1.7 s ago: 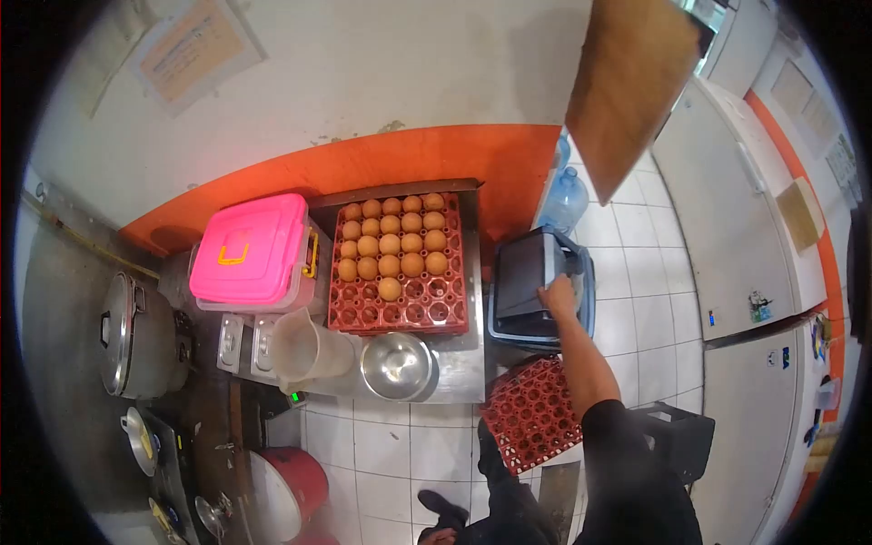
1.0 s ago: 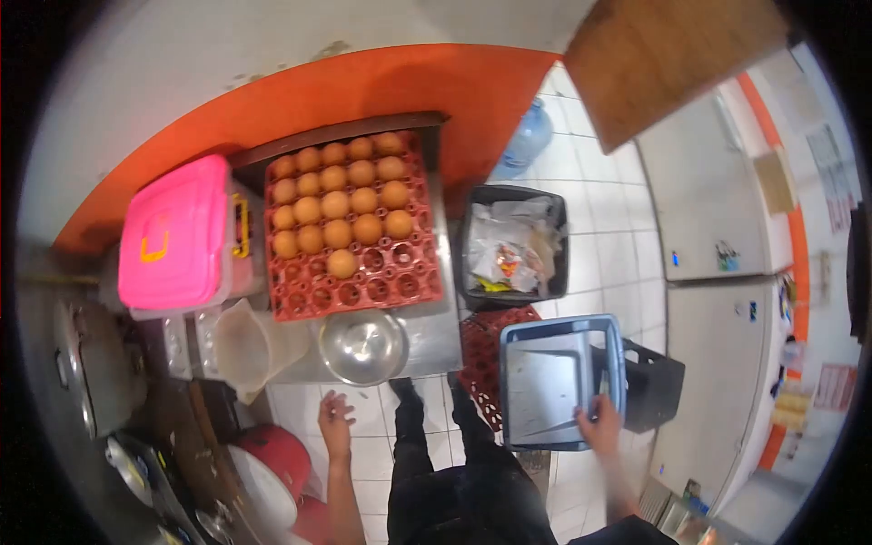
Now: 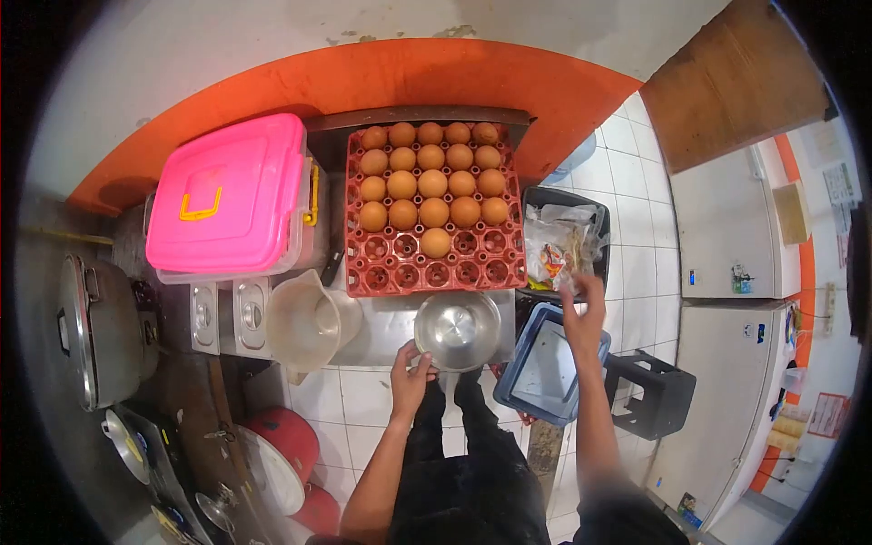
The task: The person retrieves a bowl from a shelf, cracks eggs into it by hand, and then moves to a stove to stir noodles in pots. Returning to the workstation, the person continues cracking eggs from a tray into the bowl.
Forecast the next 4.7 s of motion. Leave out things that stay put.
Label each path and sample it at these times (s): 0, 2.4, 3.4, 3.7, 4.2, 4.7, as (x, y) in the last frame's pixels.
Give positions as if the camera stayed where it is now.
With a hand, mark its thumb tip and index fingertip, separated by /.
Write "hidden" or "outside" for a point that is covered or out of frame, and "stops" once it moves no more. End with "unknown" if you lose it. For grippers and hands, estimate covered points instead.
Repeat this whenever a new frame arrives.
small steel bowl: (458, 330) outside outside outside hidden hidden
left hand: (428, 356)/(416, 342) outside outside outside outside unknown
right hand: (564, 291)/(574, 280) outside outside outside outside unknown

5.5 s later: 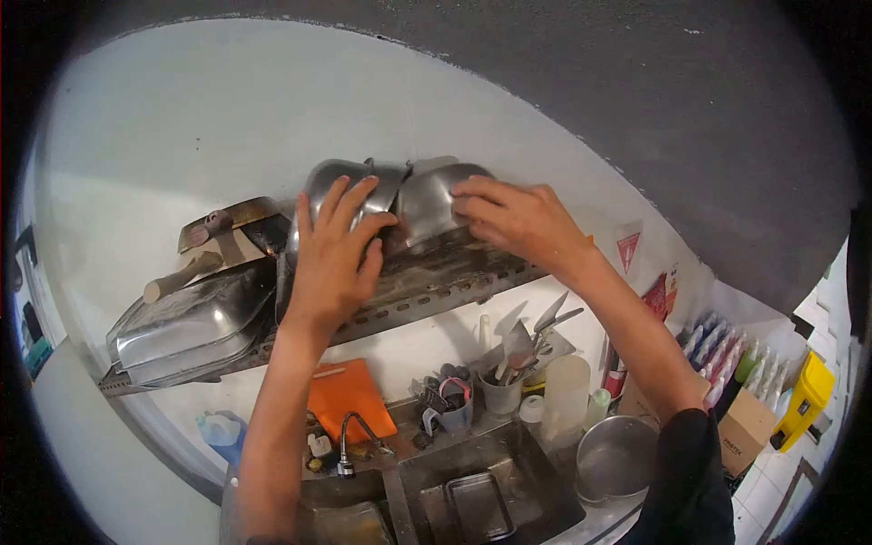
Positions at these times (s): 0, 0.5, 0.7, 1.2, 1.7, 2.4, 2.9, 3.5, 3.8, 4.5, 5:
steel mixing bowl: (386, 188) (386, 188) (386, 188) (354, 222) (414, 134) (388, 89) hidden hidden hidden hidden hidden
round steel bowl: (334, 211) (318, 204) (319, 206) (303, 210) (332, 234) (316, 220) hidden hidden hidden hidden hidden
large steel basin: (443, 204) (452, 219) (455, 242) (452, 243) (452, 243) (452, 243) (452, 243) hidden hidden hidden hidden
left hand: (372, 244)/(383, 221) (348, 215)/(343, 206) (334, 214)/(333, 193) (320, 237)/(315, 182) (311, 239)/(301, 179) (329, 260)/(310, 207) unknown
right hand: (475, 227)/(467, 209) (502, 243)/(500, 223) (518, 270)/(516, 248) (369, 176)/(338, 170) (452, 96)/(422, 76) (462, 88)/(455, 32) unknown

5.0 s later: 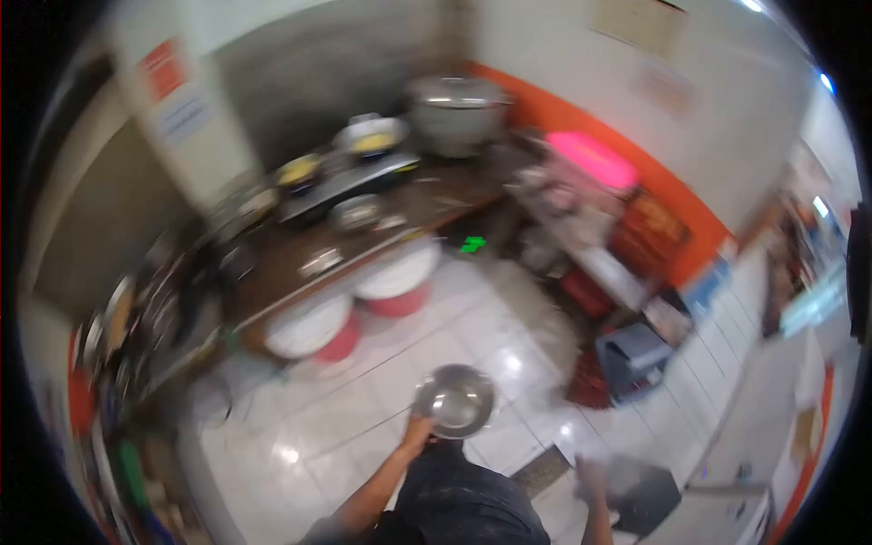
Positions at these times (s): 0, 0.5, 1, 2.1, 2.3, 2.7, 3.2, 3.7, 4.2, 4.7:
steel mixing bowl: (454, 401) (592, 283) (626, 273) stops
brown egg: hidden (675, 229) (675, 229) (643, 265) (640, 272) (646, 261) hidden hidden hidden hidden
brown egg: hidden (655, 226) (655, 226) (631, 265) (630, 265) (628, 264) (545, 293) (422, 329) hidden hidden
left hand: (442, 416)/(442, 406) (584, 277)/(583, 269) (624, 260)/(618, 247) (639, 260)/(635, 259) (632, 263)/(630, 265) (631, 251)/(630, 257) (609, 253)/(613, 258) (418, 316)/(428, 322) unknown
right hand: (574, 464)/(577, 476) (625, 371)/(624, 375) (674, 232)/(676, 225) (642, 259)/(642, 267) (641, 269)/(639, 273) (647, 257)/(647, 262) (605, 271)/(608, 263) (471, 279)/(474, 284) unknown

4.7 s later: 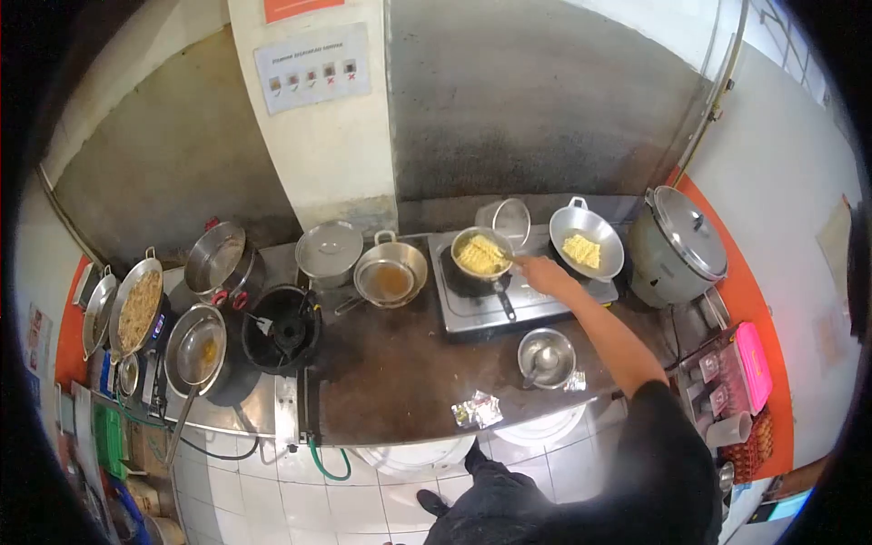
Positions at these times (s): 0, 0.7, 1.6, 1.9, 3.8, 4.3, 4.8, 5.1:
small mesh strainer with handle: hidden (493, 232) (492, 234) (489, 238) hidden hidden (591, 237) (612, 230)

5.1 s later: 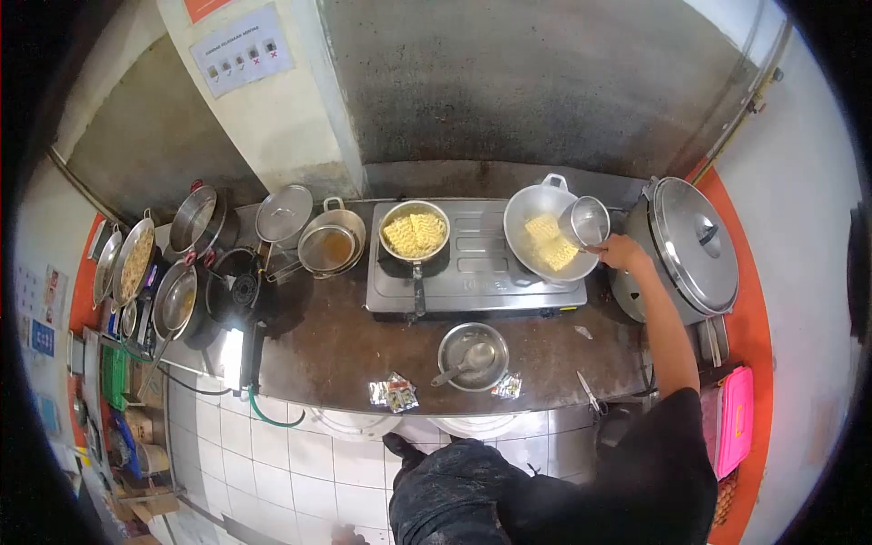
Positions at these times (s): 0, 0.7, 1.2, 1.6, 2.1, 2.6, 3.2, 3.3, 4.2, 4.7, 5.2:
small mesh strainer with handle: (586, 222) (375, 278) (342, 288) (342, 288) hidden hidden hidden hidden hidden hidden hidden
brown egg: hidden hidden hidden hidden outside outside (677, 544) stops
brown egg: hidden hidden hidden hidden outside (672, 543) stops

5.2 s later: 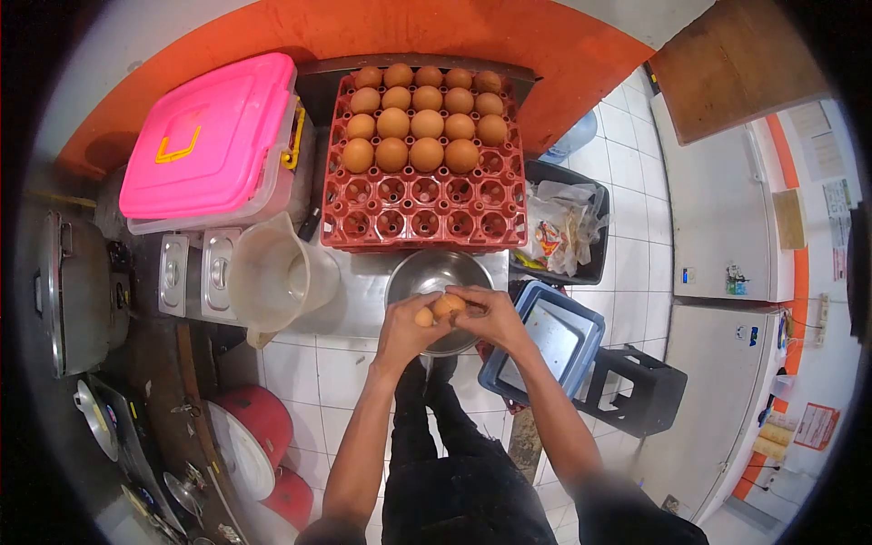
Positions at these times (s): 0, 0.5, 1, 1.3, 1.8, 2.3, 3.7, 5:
brown egg: (424, 316) (418, 320) (381, 322) (389, 340) (523, 268) (427, 334) (448, 324) (499, 291)
brown egg: (461, 155) (461, 155) (461, 155) (461, 155) (461, 155) (459, 156) (484, 315) (518, 320)
left hand: (449, 317)/(442, 296) (438, 323)/(437, 299) (398, 317)/(392, 291) (406, 330)/(395, 306) (549, 266)/(533, 261) (421, 330)/(428, 313) (445, 311)/(450, 308) (496, 307)/(490, 287)
right hand: (460, 317)/(451, 289) (466, 313)/(451, 291) (446, 300)/(438, 277) (427, 303)/(420, 288) (607, 243)/(612, 228) (468, 168)/(465, 131) (464, 330)/(457, 304) (518, 290)/(511, 281)

